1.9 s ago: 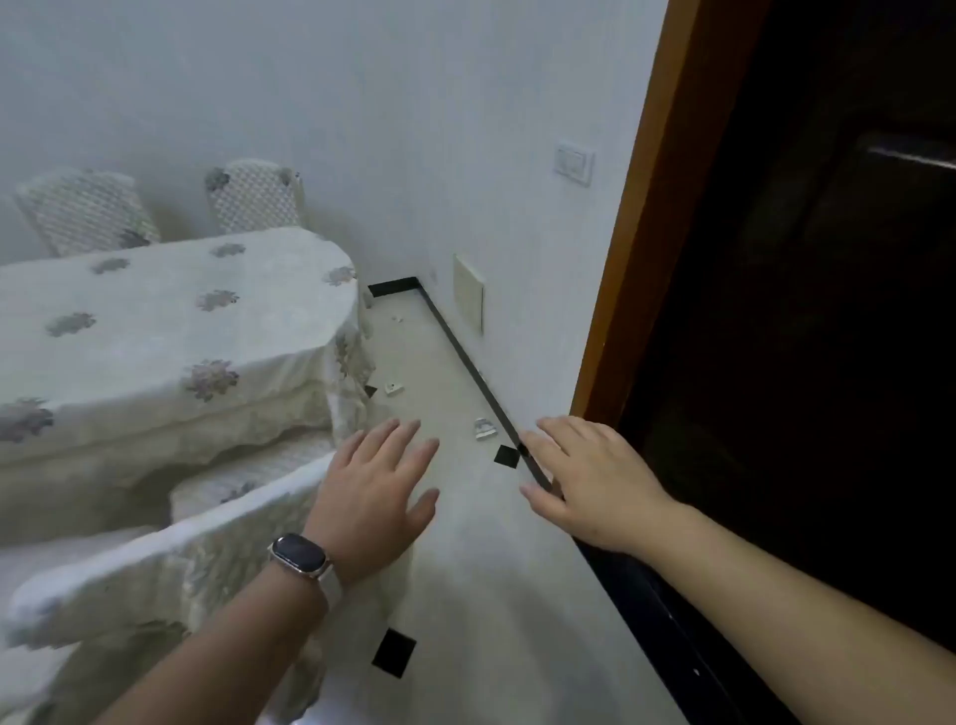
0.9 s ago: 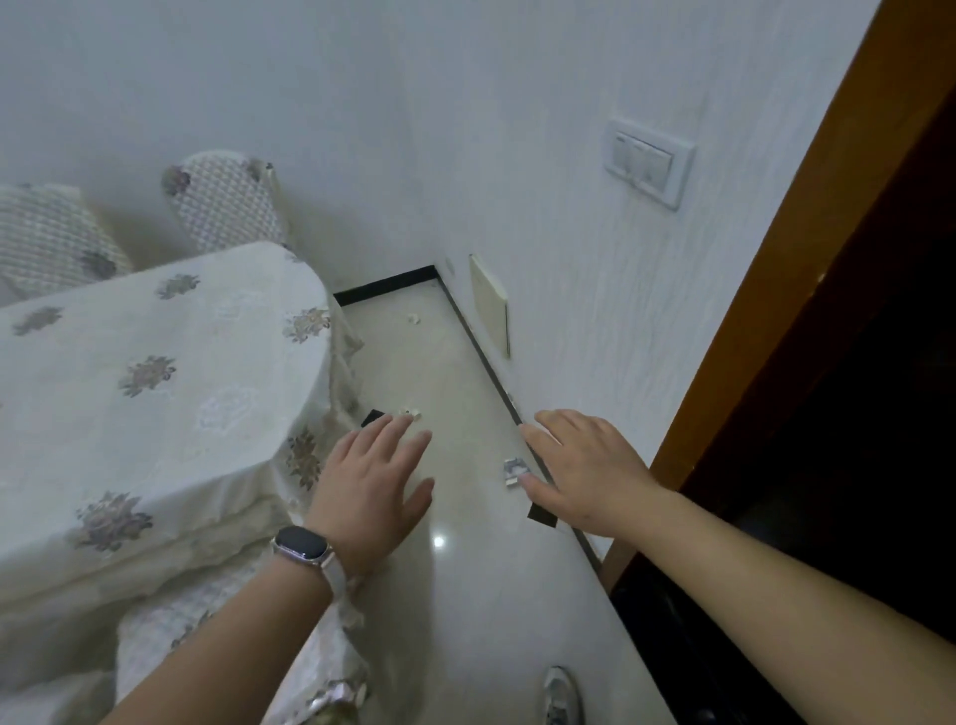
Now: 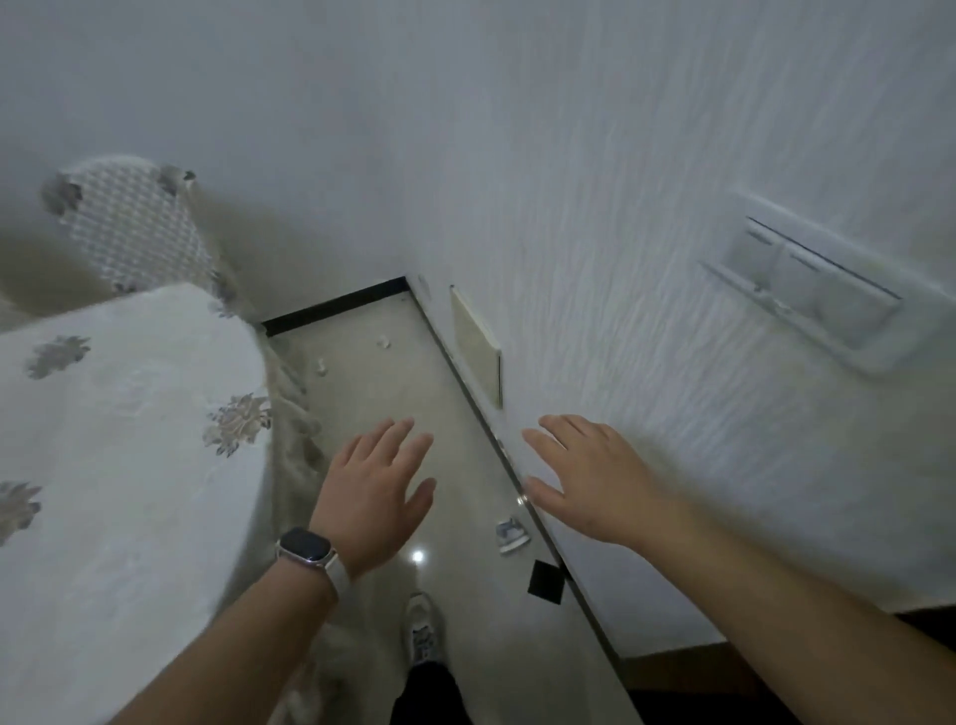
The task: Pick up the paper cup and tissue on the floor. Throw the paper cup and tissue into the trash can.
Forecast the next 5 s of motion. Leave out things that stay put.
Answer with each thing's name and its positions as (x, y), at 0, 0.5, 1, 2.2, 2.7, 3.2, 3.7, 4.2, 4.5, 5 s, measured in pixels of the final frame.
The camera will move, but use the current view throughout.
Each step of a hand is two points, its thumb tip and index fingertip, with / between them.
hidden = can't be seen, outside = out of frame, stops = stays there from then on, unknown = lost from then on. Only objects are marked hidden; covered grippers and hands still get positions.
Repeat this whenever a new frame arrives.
flattened floral paper cup: (383, 465) (383, 465) (383, 465) (383, 465) (384, 463) (394, 464) (400, 465) (396, 428) (369, 387) (273, 327)
blue patterned paper cup: (511, 534) (511, 534) (511, 534) (497, 532) (450, 499) (441, 494) (436, 482) (437, 435) (418, 390) (336, 325)
left hand: (428, 487)/(423, 443) (377, 368)/(381, 354) (425, 416)/(423, 403) (396, 480)/(387, 474) (386, 463)/(375, 470) (394, 466)/(383, 463) (398, 466)/(394, 465) (394, 428)/(389, 426) (366, 387)/(363, 384) (265, 327)/(262, 325)
right hand: (529, 478)/(530, 432) (446, 383)/(463, 369) (484, 437)/(494, 422) (484, 526)/(490, 516) (443, 492)/(450, 480) (439, 482)/(441, 481) (435, 470)/(440, 467) (440, 423)/(445, 419) (420, 378)/(424, 373) (338, 314)/(344, 305)

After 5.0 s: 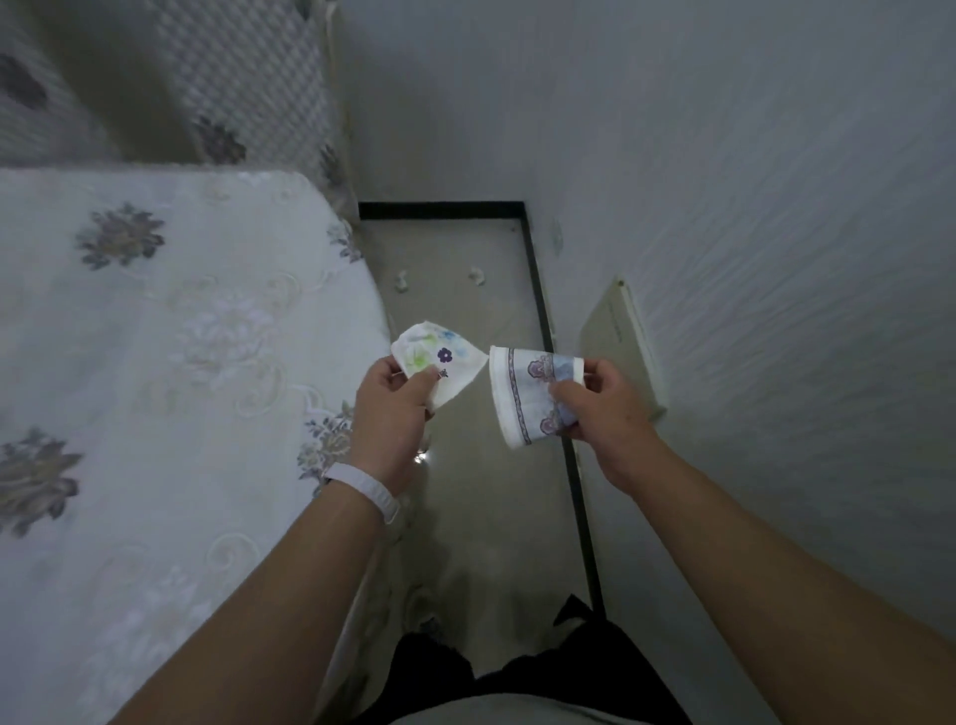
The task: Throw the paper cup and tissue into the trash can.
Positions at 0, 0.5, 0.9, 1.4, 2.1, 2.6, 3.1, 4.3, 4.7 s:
flattened floral paper cup: (439, 360) (299, 391) (152, 715) hidden hidden hidden hidden hidden hidden
blue patterned paper cup: (533, 393) (438, 372) (312, 507) outside hidden hidden hidden hidden hidden
left hand: (435, 370)/(429, 362) (292, 399)/(290, 406) (137, 717)/(119, 712) outside unknown
right hand: (548, 386)/(557, 369) (453, 357)/(452, 337) (321, 476)/(306, 459) outside unknown

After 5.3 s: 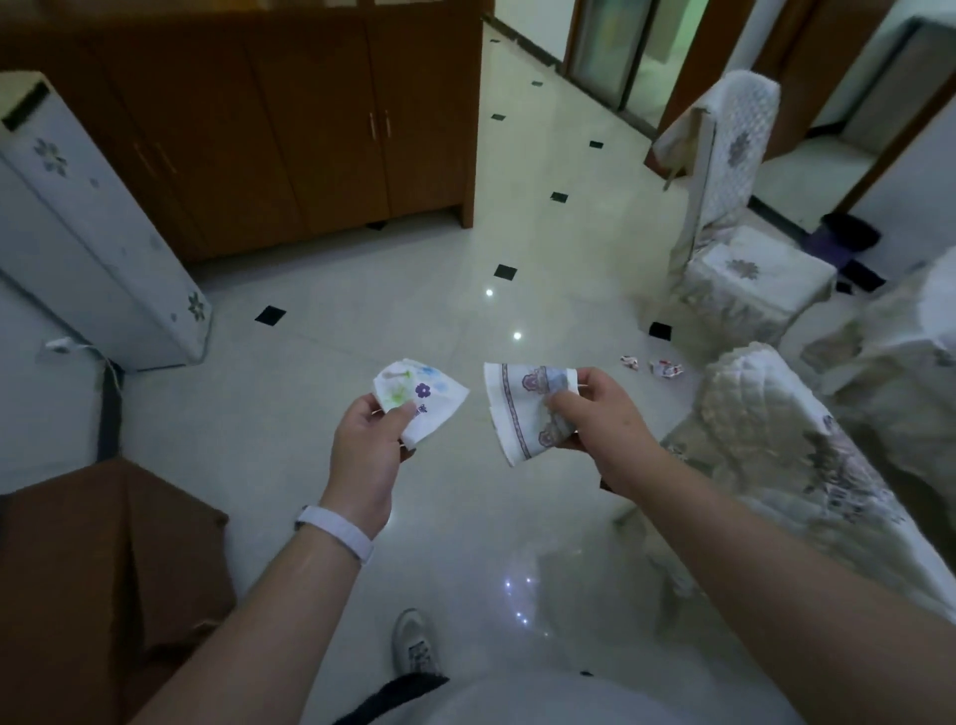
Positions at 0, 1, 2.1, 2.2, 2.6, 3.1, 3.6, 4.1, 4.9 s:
flattened floral paper cup: (420, 396) (463, 188) (492, 75) (501, 76) (555, 73) (622, 39) (650, 27) (673, 11) (758, 8)
blue patterned paper cup: (529, 408) (521, 233) (525, 122) (537, 115) (594, 108) (651, 74) (677, 56) (694, 41) (774, 37)
left hand: (410, 405)/(408, 393) (456, 195)/(456, 190) (490, 82)/(492, 80) (498, 82)/(501, 81) (551, 79)/(553, 76) (617, 45)/(619, 43) (645, 33)/(648, 31) (669, 16)/(672, 15) (753, 12)/(756, 11)
right hand: (549, 394)/(550, 385) (533, 218)/(536, 218) (529, 106)/(536, 110) (540, 101)/(546, 103) (598, 94)/(603, 98) (656, 60)/(661, 65) (681, 40)/(686, 49) (700, 29)/(704, 33) (783, 27)/(786, 30)

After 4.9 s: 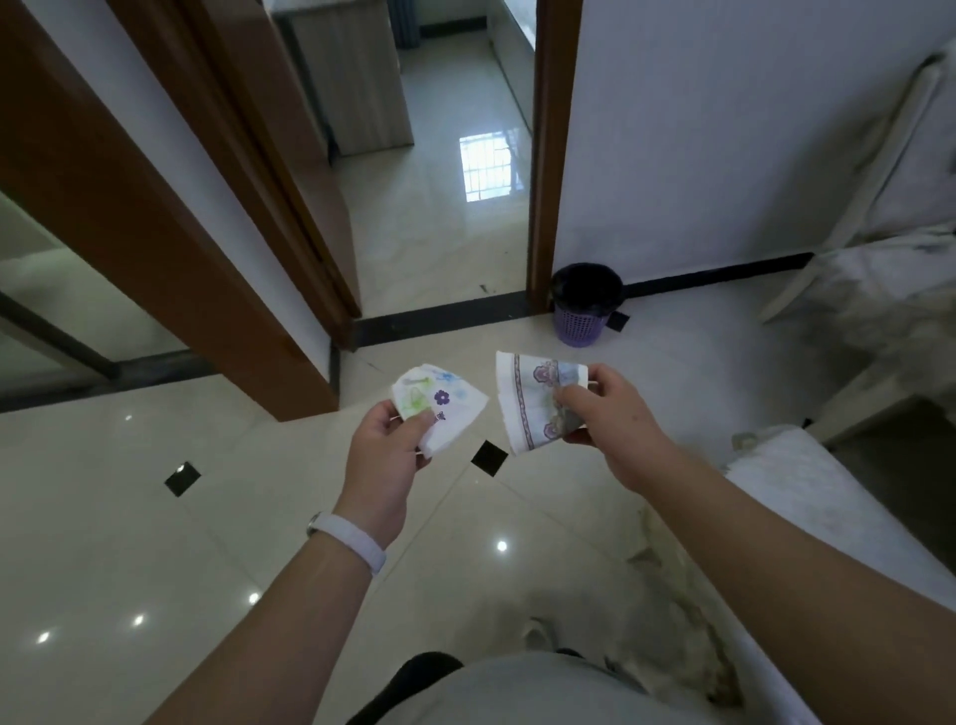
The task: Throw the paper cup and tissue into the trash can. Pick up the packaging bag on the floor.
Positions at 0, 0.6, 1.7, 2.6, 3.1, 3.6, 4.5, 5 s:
flattened floral paper cup: (439, 404) (478, 234) (589, 117) (585, 237) (590, 244) (590, 244) hidden hidden
blue patterned paper cup: (539, 399) (558, 265) (631, 160) (602, 256) (598, 252) (598, 252) hidden hidden
left hand: (427, 410)/(423, 393) (469, 239)/(470, 231) (583, 120)/(583, 116) (579, 238)/(584, 235) (575, 270)/(577, 267) (586, 226)/(591, 223) (647, 119)/(662, 124) (681, 183)/(707, 189)
right hand: (559, 389)/(560, 378) (573, 253)/(577, 251) (647, 144)/(651, 157) (607, 256)/(616, 259) (596, 285)/(605, 288) (606, 240)/(615, 248) (655, 141)/(677, 151) (675, 212)/(712, 231)

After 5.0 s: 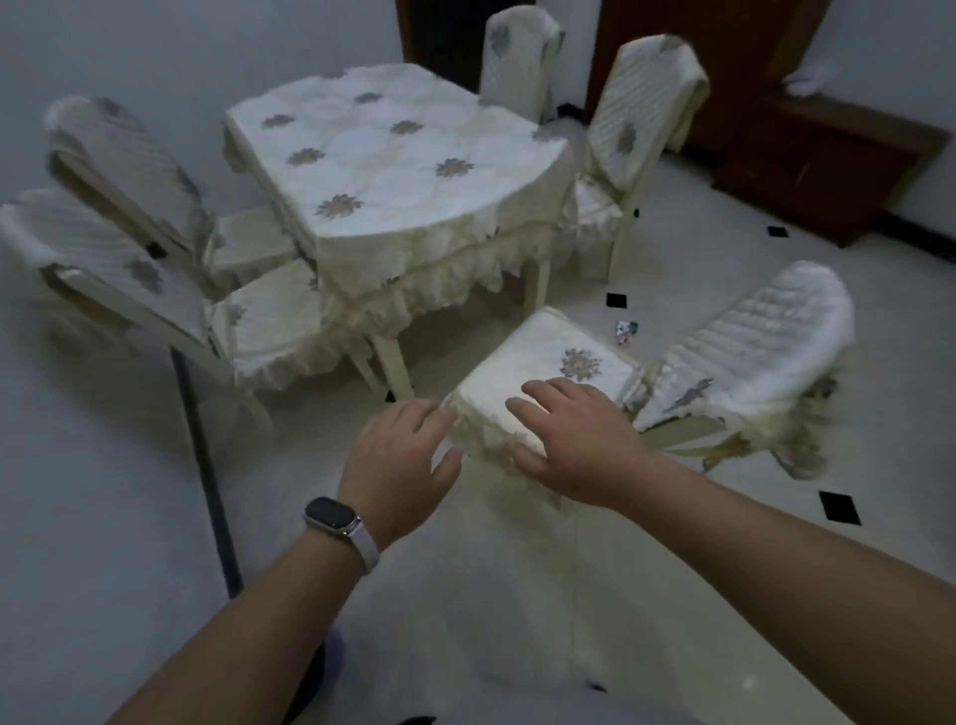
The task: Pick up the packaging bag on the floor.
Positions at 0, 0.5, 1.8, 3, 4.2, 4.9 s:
left hand: (454, 449)/(445, 422) (774, 397)/(753, 372) outside (824, 206)/(809, 200) (698, 268)/(683, 271) (637, 377)/(623, 379)
right hand: (516, 445)/(519, 407) (841, 414)/(834, 385) outside (882, 175)/(863, 172) (704, 244)/(688, 244) (642, 339)/(628, 335)

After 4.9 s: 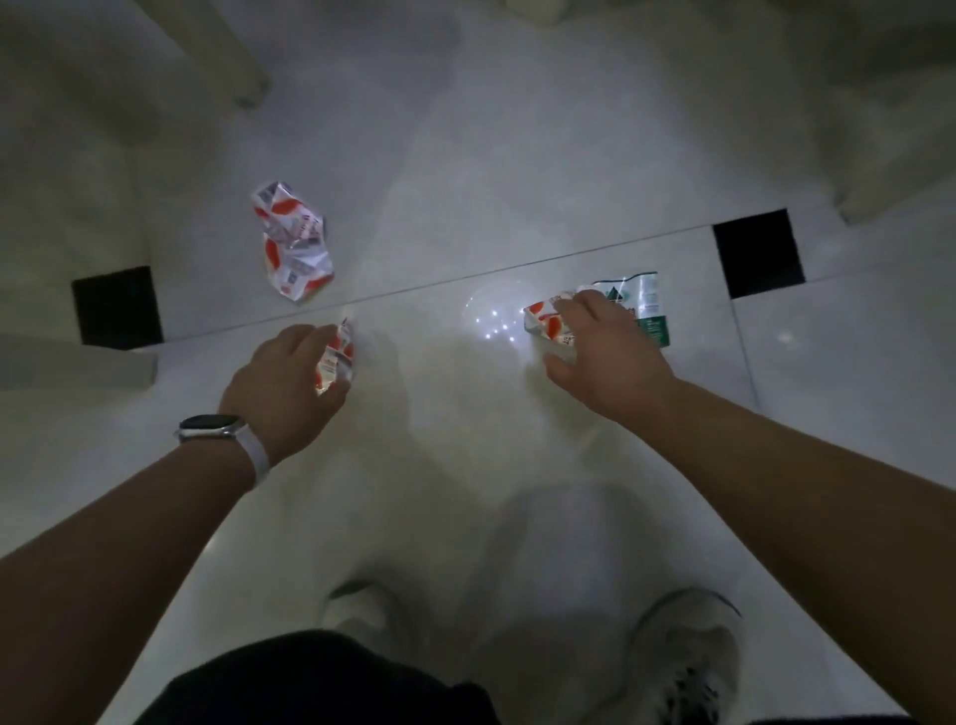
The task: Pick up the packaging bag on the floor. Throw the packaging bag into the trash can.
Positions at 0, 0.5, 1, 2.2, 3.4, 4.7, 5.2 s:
small red-and-white wrapper: (336, 356) (341, 349) (363, 358) (291, 239) (335, 252) hidden hidden
large red-and-white wrapper: (293, 242) (293, 242) (293, 242) (321, 223) (347, 236) outside hidden
red, white and green packaging bunch: (605, 306) (599, 323) (534, 321) (428, 272) (445, 278) hidden hidden
left hand: (345, 377)/(330, 332) (335, 372)/(336, 352) (351, 360)/(357, 350) (309, 256)/(289, 228) (339, 258)/(340, 247) unknown
right hand: (549, 360)/(560, 308) (538, 335)/(548, 321) (545, 327)/(544, 315) (432, 267)/(433, 261) (449, 272)/(450, 264) unknown

